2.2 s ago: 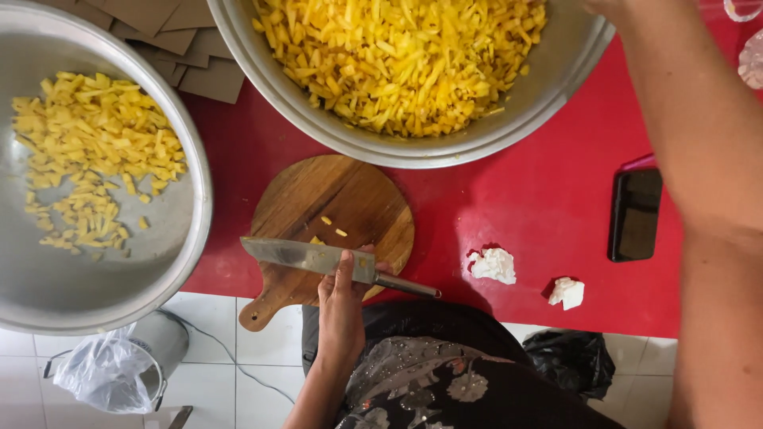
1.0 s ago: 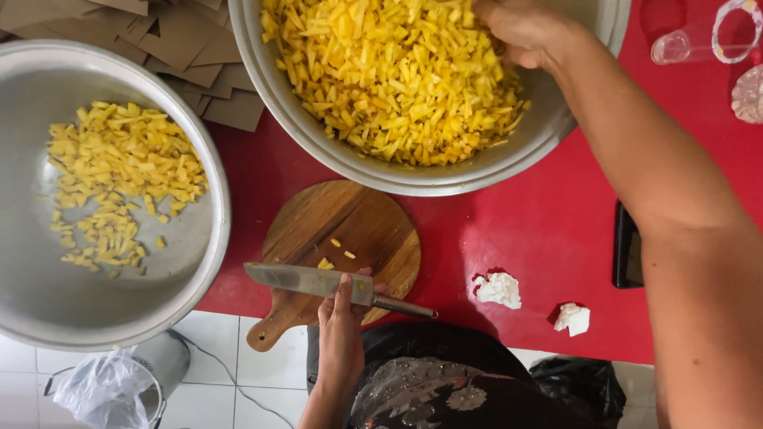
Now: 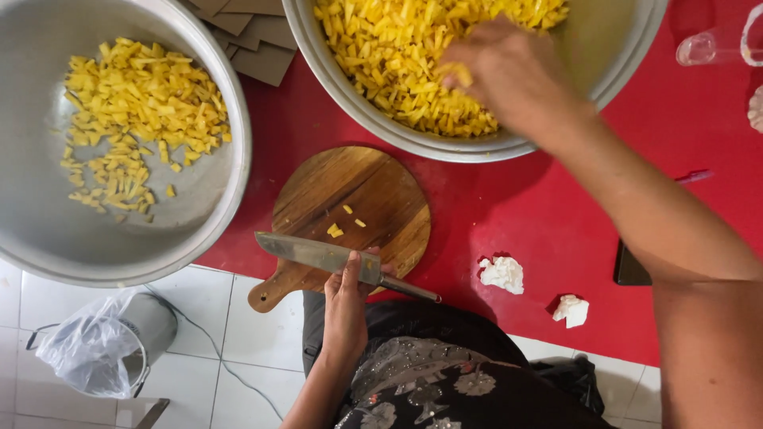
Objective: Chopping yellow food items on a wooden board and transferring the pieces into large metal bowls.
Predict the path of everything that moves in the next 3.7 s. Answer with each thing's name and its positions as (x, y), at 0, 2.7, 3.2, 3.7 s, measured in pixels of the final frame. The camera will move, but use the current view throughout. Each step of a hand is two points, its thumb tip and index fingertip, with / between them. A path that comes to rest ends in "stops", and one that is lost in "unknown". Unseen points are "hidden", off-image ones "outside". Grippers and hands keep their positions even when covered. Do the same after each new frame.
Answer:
steel kitchen knife: (339, 260) (333, 243) stops
large heap of chopped yellow food: (427, 57) hidden outside (433, 16)
left hand: (354, 252)/(380, 252) (343, 232)/(370, 232) stops

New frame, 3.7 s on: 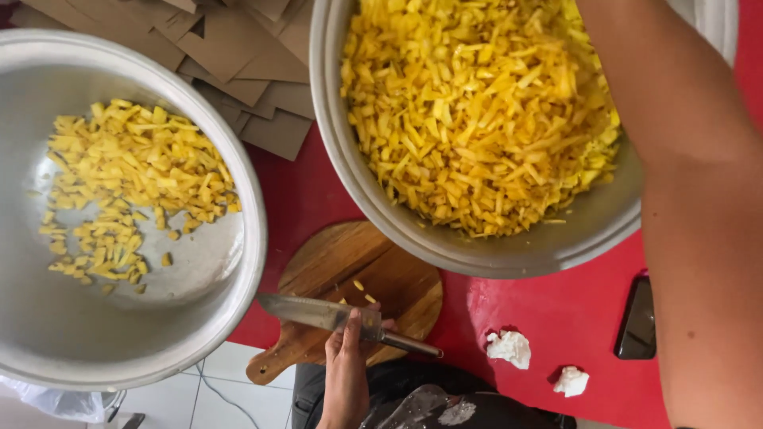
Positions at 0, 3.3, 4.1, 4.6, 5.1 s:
steel kitchen knife: (342, 319) (324, 357) (332, 357) (322, 359) (331, 349)
small handful of yellow food pieces: hidden hidden (507, 243) (356, 287) (356, 287)
large heap of chopped yellow food: (477, 113) (470, 155) (474, 175) (474, 175) (472, 133)
left hand: (353, 312)/(379, 307) (338, 353)/(366, 340) (346, 352)/(372, 341) (331, 353)/(353, 340) (343, 343)/(368, 334)
right hand: (471, 19)/(478, 24) (568, 117)/(556, 98) (477, 266)/(465, 243) (410, 300)/(383, 291) (553, 80)/(528, 81)

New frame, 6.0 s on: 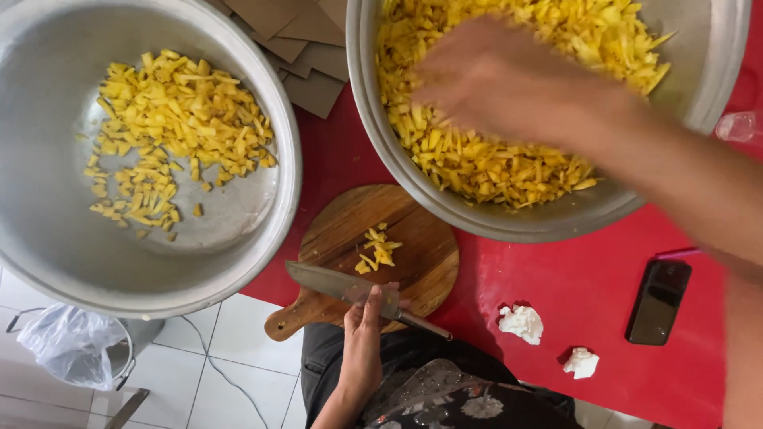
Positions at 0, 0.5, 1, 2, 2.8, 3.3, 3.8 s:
steel kitchen knife: (361, 292) (357, 294) (360, 294) (361, 296) (356, 301) (349, 305) (350, 310)
large heap of chopped yellow food: (513, 95) (499, 97) (514, 105) (491, 113) (505, 123) (512, 124) (510, 114)
left hand: (375, 289)/(398, 285) (372, 289)/(396, 285) (375, 289)/(398, 285) (375, 293)/(400, 296) (372, 296)/(397, 294) (362, 301)/(385, 295) (363, 304)/(388, 301)
right hand: (422, 97)/(444, 123) (523, 102)/(506, 77) (423, 147)/(404, 125) (522, 116)/(497, 96) (461, 142)/(474, 134) (434, 265)/(408, 265) (499, 104)/(478, 99)

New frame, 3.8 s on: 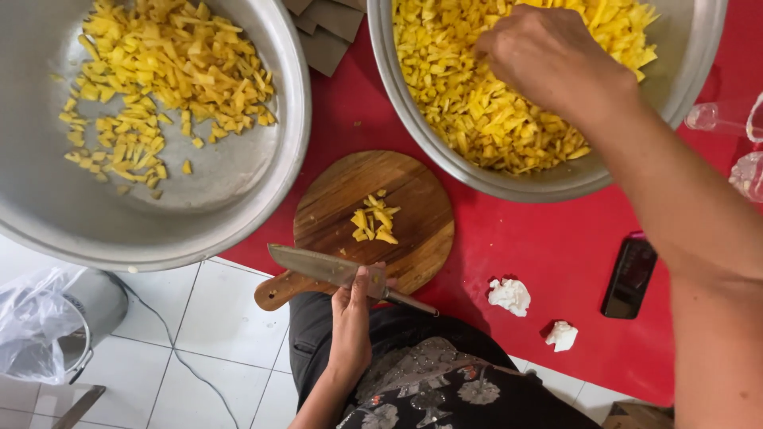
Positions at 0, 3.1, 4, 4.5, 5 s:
large heap of chopped yellow food: (515, 76) (507, 59) (501, 72) (503, 76) (504, 78)
right hand: (504, 68)/(483, 63) (544, 37)/outside (602, 68)/(627, 48) (609, 66)/(617, 48) (571, 63)/(570, 46)

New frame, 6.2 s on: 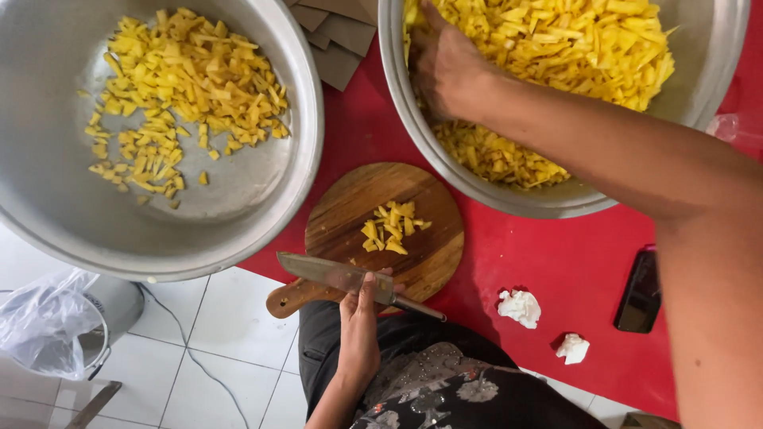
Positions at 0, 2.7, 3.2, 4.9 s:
large heap of chopped yellow food: (536, 77) hidden (545, 94) hidden

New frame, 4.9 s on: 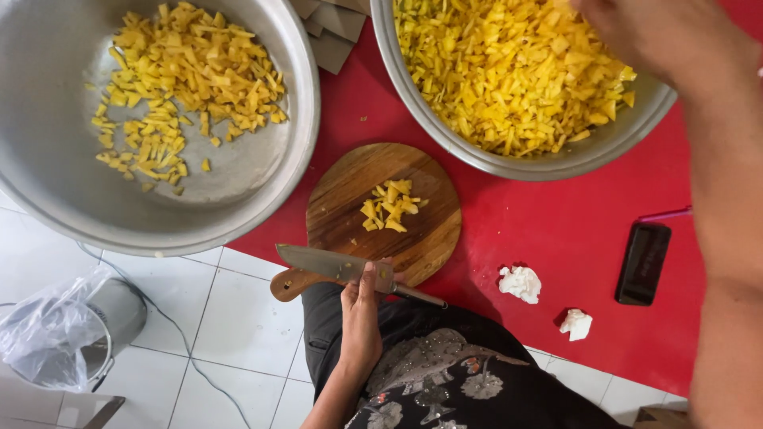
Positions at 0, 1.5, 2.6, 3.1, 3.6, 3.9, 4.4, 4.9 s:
large heap of chopped yellow food: hidden (497, 68) (505, 73) (502, 70) (499, 67) (506, 69) (513, 75) (505, 71)

